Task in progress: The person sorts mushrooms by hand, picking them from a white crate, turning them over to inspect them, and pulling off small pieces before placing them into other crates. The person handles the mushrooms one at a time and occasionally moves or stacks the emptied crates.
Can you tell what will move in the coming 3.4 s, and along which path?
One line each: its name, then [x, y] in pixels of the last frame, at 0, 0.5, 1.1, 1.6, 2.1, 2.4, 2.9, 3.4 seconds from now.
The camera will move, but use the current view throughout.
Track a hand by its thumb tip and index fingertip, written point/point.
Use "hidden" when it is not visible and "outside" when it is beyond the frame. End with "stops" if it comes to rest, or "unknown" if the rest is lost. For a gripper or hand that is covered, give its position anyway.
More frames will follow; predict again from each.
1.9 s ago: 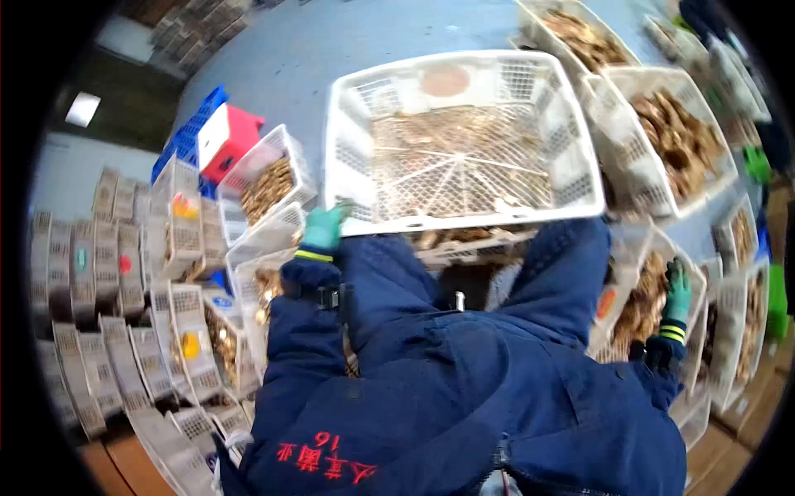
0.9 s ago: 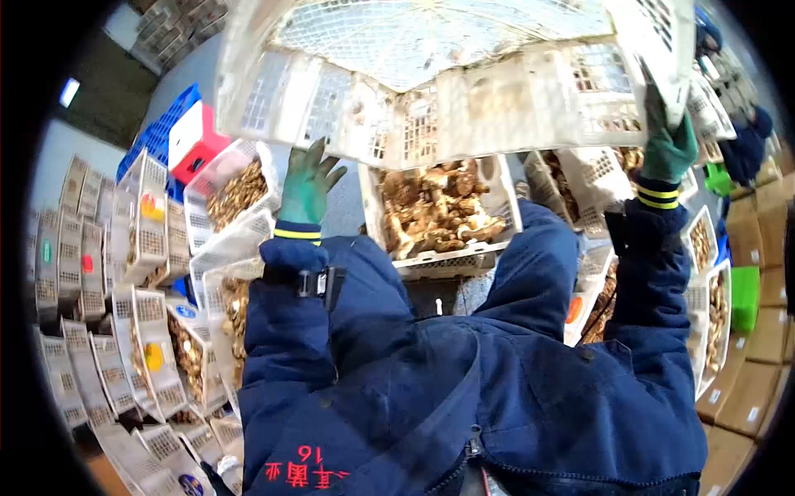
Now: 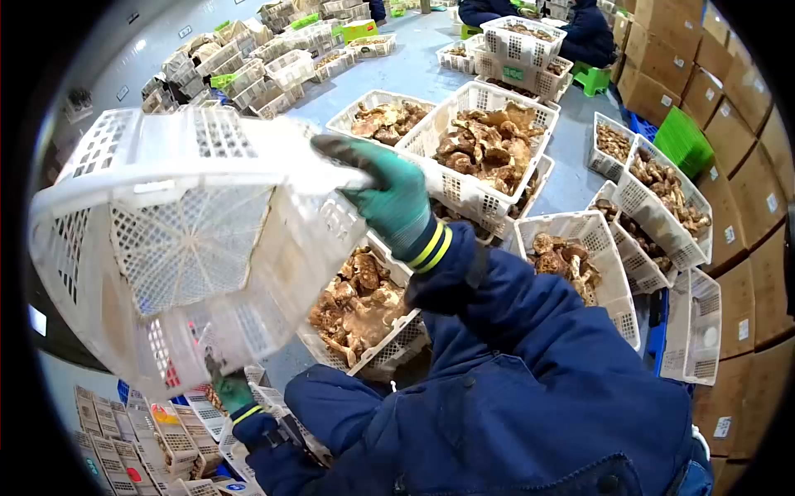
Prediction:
empty white plastic crate: [199, 242] [200, 306] [205, 363] [259, 325] stops
pale wide-capped mushroom: hidden hidden hidden hidden hidden hidden [277, 309] [245, 383]
left hand: [223, 368]/[208, 352] [203, 416]/[203, 404] [228, 411]/[230, 407] [247, 386]/[252, 383] [268, 340]/[286, 329] [295, 326]/[317, 323] [299, 319]/[299, 305] [257, 387]/[260, 381]
right hand: [333, 185]/[327, 152] [270, 226]/[249, 203] [334, 266]/[326, 262] [350, 267]/[348, 263] [354, 248]/[345, 234] [356, 243]/[348, 241] [314, 295]/[307, 297] [355, 328]/[336, 325]

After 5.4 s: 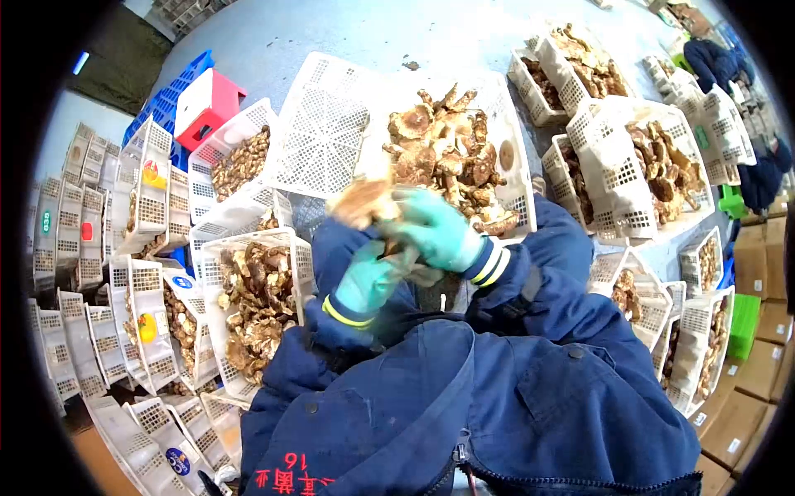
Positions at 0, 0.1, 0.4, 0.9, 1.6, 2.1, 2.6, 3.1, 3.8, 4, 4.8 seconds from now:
tan long-stemmed mushroom: [368, 206] [296, 223] hidden hidden hidden hidden hidden hidden hidden hidden hidden
large scaly brown mushroom: [415, 164] [415, 164] [415, 164] [400, 159] [375, 167] [366, 209] [588, 126] [652, 140] hidden hidden hidden
small-capped mushroom with curved stem: [451, 169] [451, 169] [451, 169] [451, 169] [451, 169] [451, 169] [451, 169] [451, 169] [448, 156] [415, 150] [439, 176]
left hand: [401, 251]/[413, 237] [350, 245]/[363, 236] [245, 301]/[265, 302] [293, 210]/[316, 210] [401, 233]/[408, 213] [376, 234]/[372, 205] [390, 209]/[410, 194] [385, 210]/[406, 192] [393, 198]/[414, 192] [411, 197]/[432, 200] [415, 238]/[410, 212]
right hand: [402, 232]/[385, 212] [397, 239]/[379, 216] [462, 153]/[470, 135] [389, 154]/[393, 145] [396, 253]/[355, 240] [406, 265]/[384, 250] [583, 176]/[580, 170] [656, 136]/[671, 134] [449, 146]/[440, 132] [431, 142]/[420, 114] [473, 192]/[455, 183]

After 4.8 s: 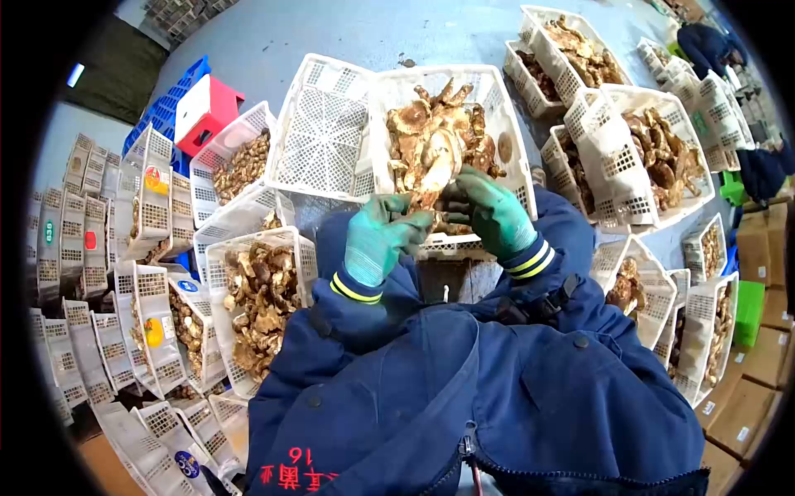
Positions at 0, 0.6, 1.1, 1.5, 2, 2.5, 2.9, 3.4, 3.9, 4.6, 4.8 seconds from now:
small-capped mushroom with curved stem: [437, 167] [441, 191] [571, 144] [680, 128] hidden hidden hidden hidden hidden hidden hidden
large round reddish-brown mushroom: hidden hidden hidden hidden hidden hidden hidden [471, 158] [486, 148] [478, 145] [426, 122]
left hand: [415, 228]/[410, 203] [449, 232]/[442, 223] [412, 215]/[416, 203] [421, 208]/[421, 203] [424, 201]/[428, 196] [428, 197]/[432, 194] [407, 201]/[416, 196] [424, 193]/[432, 196] [411, 183]/[425, 191] [413, 184]/[424, 188] [397, 174]/[417, 182]
right hand: [470, 181]/[453, 173] [456, 187]/[437, 181] [570, 155]/[560, 154] [678, 119]/[671, 119] [649, 146]/[653, 144] [681, 143]/[681, 143] [639, 134]/[637, 129] [448, 169]/[449, 156] [478, 144]/[468, 145] [475, 140]/[466, 138] [458, 152]/[441, 144]

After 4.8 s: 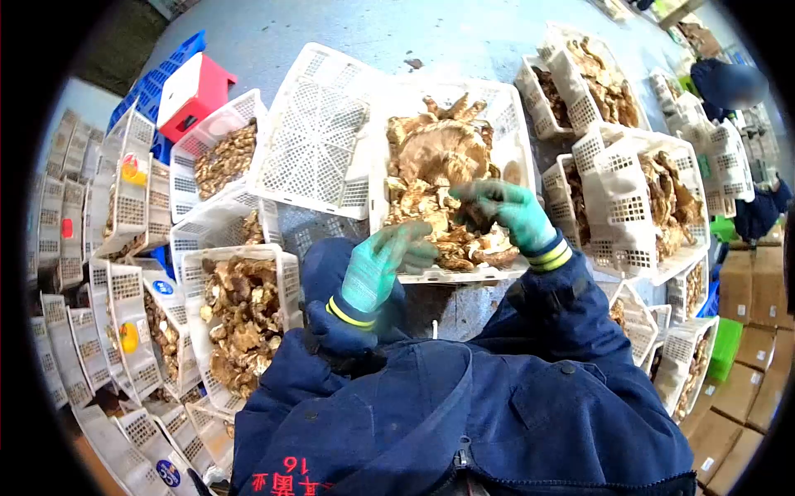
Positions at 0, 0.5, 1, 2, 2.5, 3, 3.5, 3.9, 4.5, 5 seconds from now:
large round reddish-brown mushroom: [447, 164] [374, 252] [404, 249] [463, 214] [414, 233] [548, 205] [705, 217] [685, 227] hidden hidden
left hand: [407, 228]/[426, 231] [382, 287]/[378, 256] [416, 302]/[409, 265] [388, 286]/[416, 262] [416, 280]/[417, 255] [482, 277]/[489, 245] [461, 250]/[462, 236] [466, 254]/[467, 240] [396, 239]/[402, 223] [402, 217]/[414, 218]
right hand: [479, 208]/[460, 193] [483, 300]/[471, 276] [439, 332]/[435, 305] [491, 278]/[457, 285] [445, 307]/[462, 292] [517, 292]/[530, 271] [697, 216]/[687, 221] [666, 232]/[668, 227] [473, 177]/[476, 155] [425, 131]/[442, 122]

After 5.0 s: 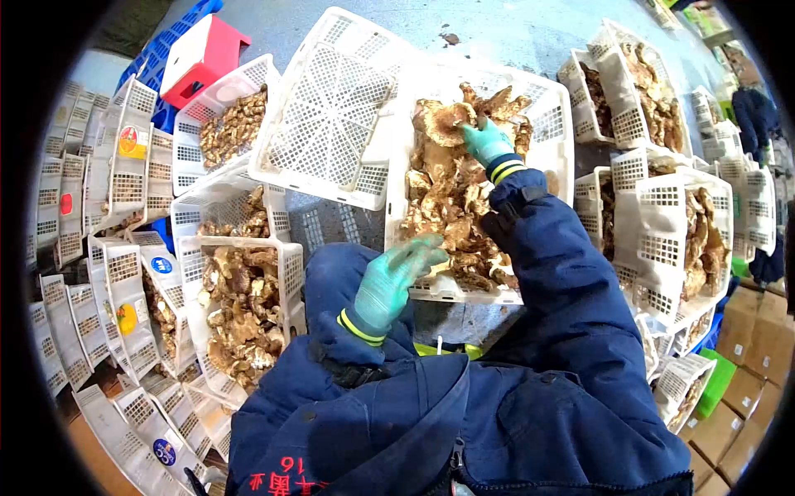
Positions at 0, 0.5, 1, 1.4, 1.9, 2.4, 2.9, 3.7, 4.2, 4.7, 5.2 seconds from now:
flat brown mushroom with pale rim: [447, 123] [447, 122] [503, 272] [471, 259] [520, 263] [739, 244] [689, 216] hidden hidden hidden hidden
large mushroom with white-split cap: hidden hidden hidden hidden hidden hidden hidden hidden [488, 130] [506, 139] [505, 236]
left hand: [424, 248]/[437, 243] [430, 252]/[439, 245] [465, 312]/[459, 286] [426, 332]/[458, 324] [479, 344]/[494, 315] [467, 330]/[469, 297] [473, 302]/[470, 278] [444, 293]/[459, 276] [425, 256]/[443, 252] [420, 249]/[445, 254] [475, 343]/[491, 313]
right hand: [460, 125]/[479, 116] [470, 120]/[466, 120] [543, 303]/[516, 305] [477, 374]/[468, 327] [511, 343]/[480, 314] [725, 294]/[728, 283] [688, 233]/[687, 232] [640, 187]/[637, 168] [479, 136]/[495, 138] [507, 149]/[504, 152] [508, 270]/[488, 227]

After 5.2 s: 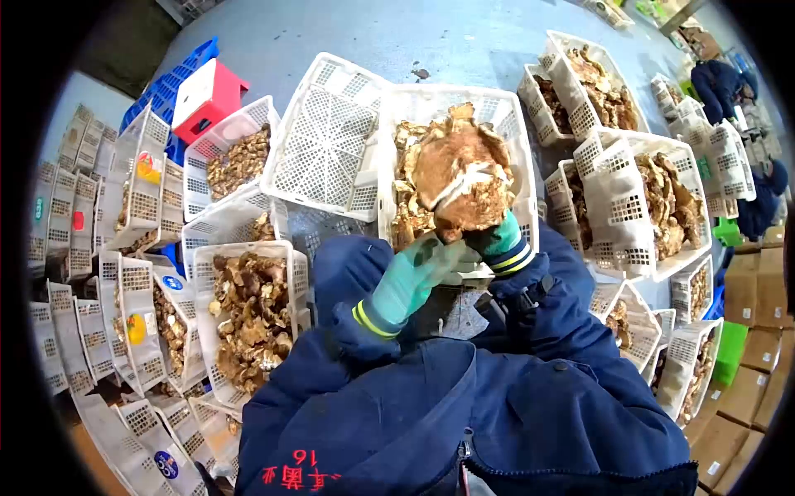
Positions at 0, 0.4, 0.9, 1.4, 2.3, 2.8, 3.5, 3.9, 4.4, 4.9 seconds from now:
large mushroom with white-split cap: [462, 182] [423, 213] [414, 203] [225, 322] hidden hidden hidden hidden hidden hidden
broad cracked brown mushroom: [422, 163] [422, 163] [422, 163] [422, 163] [426, 151] [421, 181] [442, 180] [536, 188] [533, 203] [462, 212]
left hand: [449, 252]/[462, 239] [419, 273]/[417, 255] [401, 261]/[411, 250] [231, 340]/[242, 332] [321, 256]/[338, 259] [428, 256]/[434, 249] [444, 264]/[444, 248] [482, 298]/[503, 270] [450, 259]/[455, 226] [444, 254]/[449, 245]
right hand: [469, 206]/[450, 180] [440, 247]/[423, 229] [419, 244]/[398, 229] [476, 186]/[471, 179] [435, 167]/[430, 166] [436, 244]/[416, 223] [432, 259]/[432, 235] [512, 249]/[500, 229] [526, 259]/[497, 261] [483, 277]/[451, 298]

